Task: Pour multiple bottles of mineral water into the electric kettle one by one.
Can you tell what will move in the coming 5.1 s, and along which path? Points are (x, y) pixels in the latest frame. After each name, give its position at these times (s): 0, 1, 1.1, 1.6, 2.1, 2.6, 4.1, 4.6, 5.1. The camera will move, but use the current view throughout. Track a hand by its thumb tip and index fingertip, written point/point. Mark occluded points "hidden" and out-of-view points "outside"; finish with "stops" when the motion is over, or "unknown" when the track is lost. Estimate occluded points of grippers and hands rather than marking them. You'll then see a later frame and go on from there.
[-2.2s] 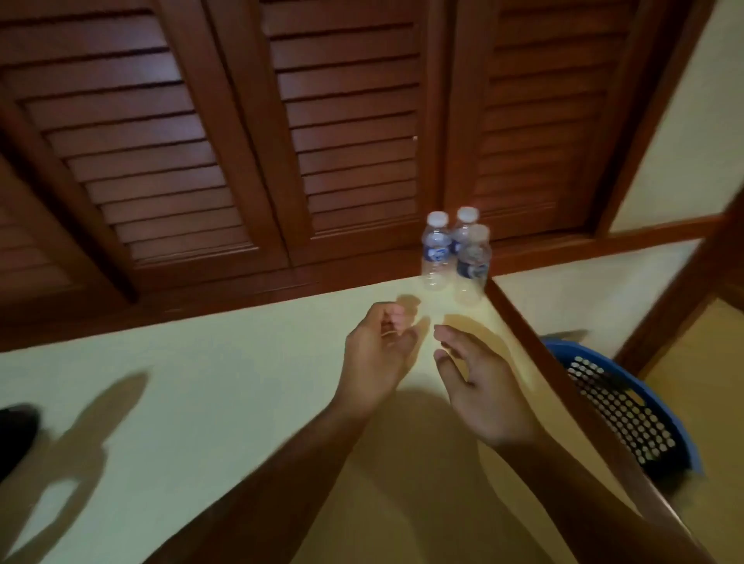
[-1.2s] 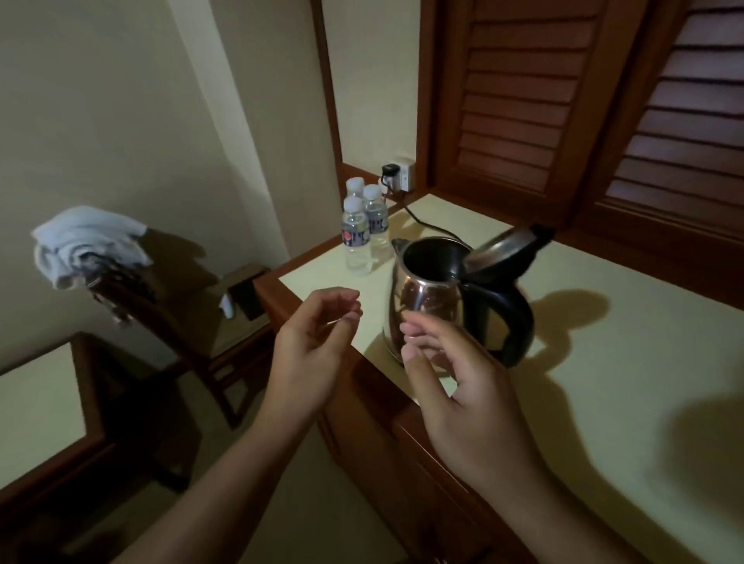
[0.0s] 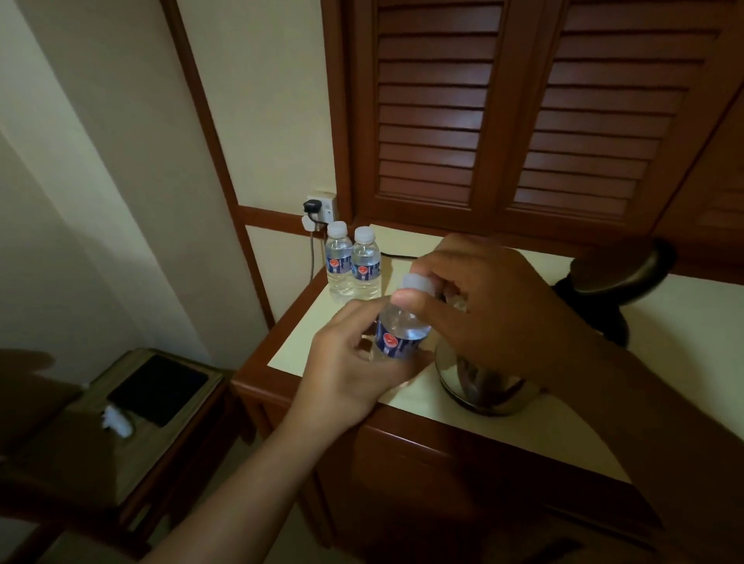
small clear water bottle with blue label: (399, 334) (449, 396) (444, 394) (435, 317) (436, 268) (445, 253) (452, 303) (518, 428) (670, 500)
white plastic bottle cap: (417, 285) (555, 396) hidden hidden hidden hidden (564, 404) (591, 422) outside
left hand: (425, 354)/(410, 304) (467, 429)/(480, 373) (462, 428)/(474, 373) (470, 359)/(462, 292) (468, 296)/(478, 238) (455, 280)/(485, 235) (482, 348)/(478, 280) (563, 494)/(590, 436) outside
right hand: (396, 290)/(411, 289) (579, 414)/(578, 407) (575, 434)/(567, 438) (540, 429)/(579, 412) (537, 430)/(587, 388) (550, 430)/(575, 395) (585, 424)/(585, 398) (647, 483)/(639, 415) outside

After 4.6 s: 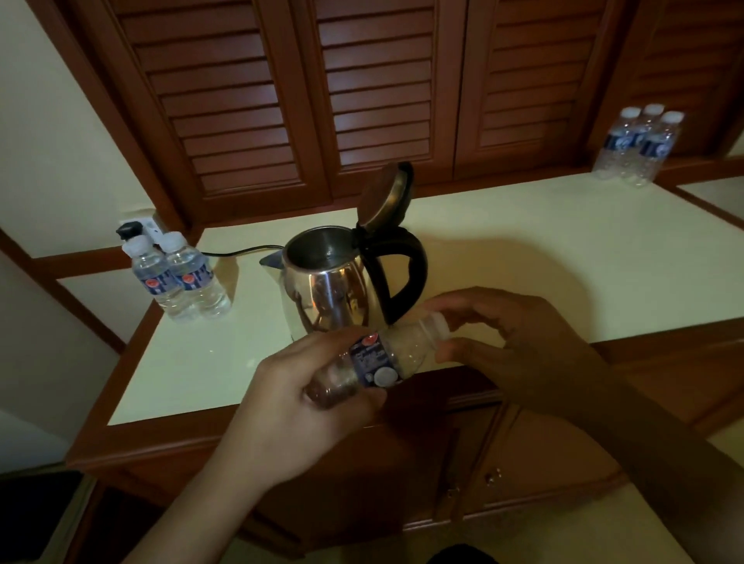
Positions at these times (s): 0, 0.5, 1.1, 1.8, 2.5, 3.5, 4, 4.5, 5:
small clear water bottle with blue label: (374, 362) (676, 244) outside outside (733, 108) hidden hidden hidden hidden
small clear water bottle with blue label: (194, 274) (194, 274) (194, 274) (194, 274) (194, 274) (194, 274) (194, 274) (201, 279) (231, 319)
white plastic bottle cap: (436, 329) (583, 297) outside (705, 127) (650, 129) hidden hidden hidden hidden
white plastic bottle cap: (172, 242) (172, 242) (172, 242) (172, 242) (172, 242) (172, 242) (172, 242) (191, 260) (213, 282)
left hand: (384, 397)/(386, 340) (509, 330)/(528, 363) (729, 228)/(700, 181) (723, 189)/(706, 172) (663, 176)/(635, 163) (445, 329)/(442, 301) (192, 306)/(175, 285) (194, 240)/(169, 241) (228, 292)/(197, 271)
right hand: (434, 356)/(421, 307) (592, 306)/(561, 272) outside outside (713, 177)/(701, 168) (493, 311)/(469, 289) (265, 332)/(241, 297) (217, 312)/(205, 286) (224, 303)/(211, 280)

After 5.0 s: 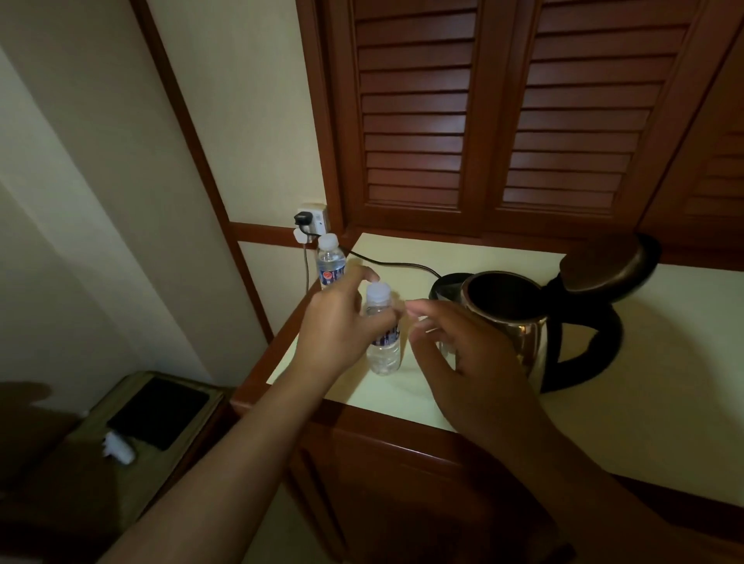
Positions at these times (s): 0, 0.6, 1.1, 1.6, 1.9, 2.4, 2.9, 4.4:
small clear water bottle with blue label: (382, 330) (405, 355) (438, 359) (434, 278) (430, 271) (434, 262) (437, 257) (432, 267)
white plastic bottle cap: (378, 292) (418, 311) (538, 284) (565, 366) (557, 370) (556, 376) hidden hidden
left hand: (397, 309)/(376, 282) (430, 372)/(418, 331) (472, 381)/(476, 330) (463, 308)/(472, 252) (453, 294)/(468, 237) (444, 285)/(467, 239) (439, 281)/(470, 239) (441, 288)/(456, 227)
right hand: (415, 329)/(403, 302) (394, 318)/(414, 320) (547, 305)/(512, 267) (567, 378)/(567, 353) (559, 384)/(560, 355) (558, 387)/(560, 360) (573, 428)/(567, 435) (550, 425)/(584, 377)

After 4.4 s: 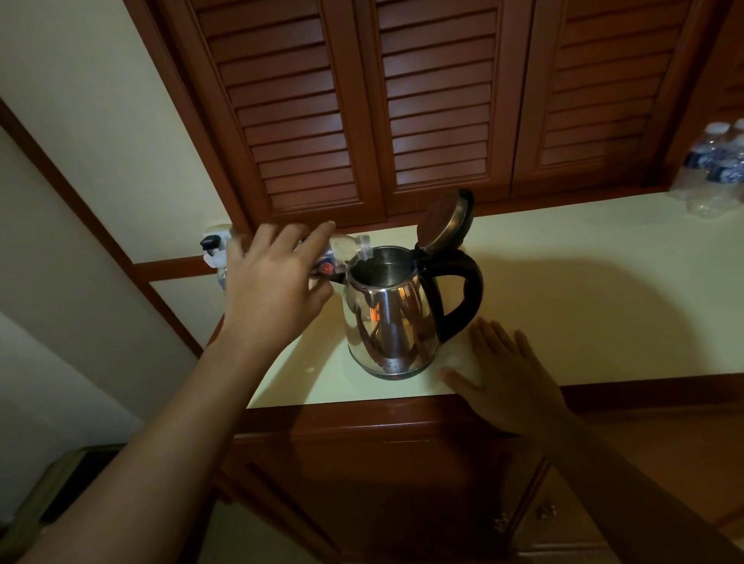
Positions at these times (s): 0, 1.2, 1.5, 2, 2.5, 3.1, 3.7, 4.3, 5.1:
small clear water bottle with blue label: (322, 258) (479, 378) (581, 365) outside outside outside outside outside outside
white plastic bottle cap: hidden (544, 340) (684, 294) hidden hidden outside outside outside outside
left hand: (324, 274)/(320, 217) (497, 395)/(498, 360) (592, 352)/(610, 346) outside outside outside outside (727, 199)/(705, 178) (691, 229)/(702, 200)
right hand: (447, 366)/(472, 319) (542, 368)/(530, 339) (665, 337)/(641, 302) outside outside outside outside outside (741, 235)/(727, 213)

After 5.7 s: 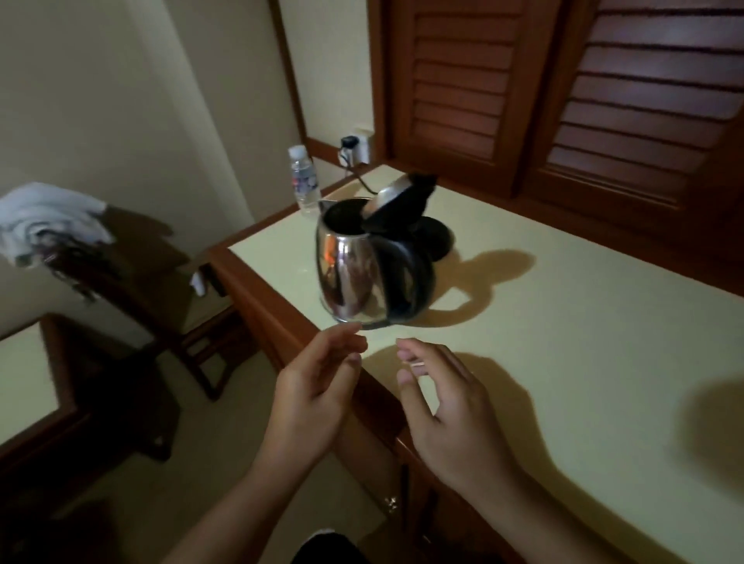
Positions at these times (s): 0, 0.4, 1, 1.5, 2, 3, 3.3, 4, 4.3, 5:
small clear water bottle with blue label: (305, 181) (305, 181) (297, 187) (276, 210) (264, 253) (281, 262) (289, 225) (321, 190) (330, 183) (338, 171)
white plastic bottle cap: (298, 152) (298, 152) (295, 159) (277, 178) (270, 207) hidden hidden hidden hidden hidden
left hand: (355, 359)/(363, 327) (235, 276)/(239, 256) (296, 198)/(285, 176) (263, 213)/(262, 189) (248, 267)/(263, 235) (256, 279)/(275, 247) (265, 242)/(283, 202) (296, 201)/(314, 161) (301, 193)/(321, 156) (295, 182)/(325, 155)
right hand: (406, 374)/(398, 341) (249, 305)/(256, 278) (247, 261)/(277, 241) (209, 189)/(239, 166) (228, 196)/(250, 207) (367, 353)/(370, 358) (354, 340)/(414, 341) (347, 341)/(413, 326) (352, 342)/(405, 330) (357, 344)/(394, 328)

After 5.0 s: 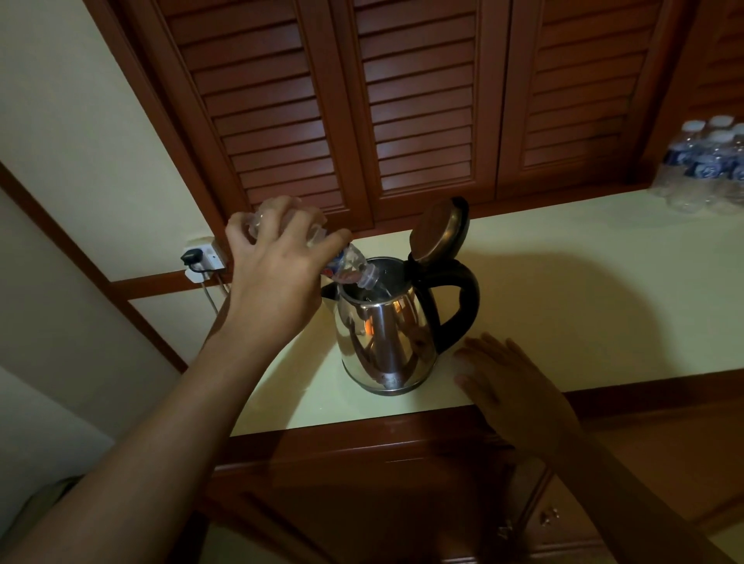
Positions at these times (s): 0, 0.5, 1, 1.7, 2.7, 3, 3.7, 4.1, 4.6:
small clear water bottle with blue label: (320, 249) (321, 249) (356, 344) (398, 390) (404, 418) (415, 412) (501, 362) (633, 288) outside
white plastic bottle cap: hidden hidden (471, 367) (461, 358) (463, 361) (476, 354) hidden hidden outside
left hand: (302, 276)/(331, 231) (306, 279)/(333, 226) (369, 381)/(349, 317) (400, 429)/(398, 364) (409, 390)/(461, 419) unknown
right hand: (464, 376)/(458, 348) (470, 373)/(461, 348) (457, 382)/(461, 357) (467, 381)/(455, 344) (477, 358)/(449, 324) (458, 349)/(469, 350) (523, 290)/(552, 332) (669, 229)/(658, 259) outside

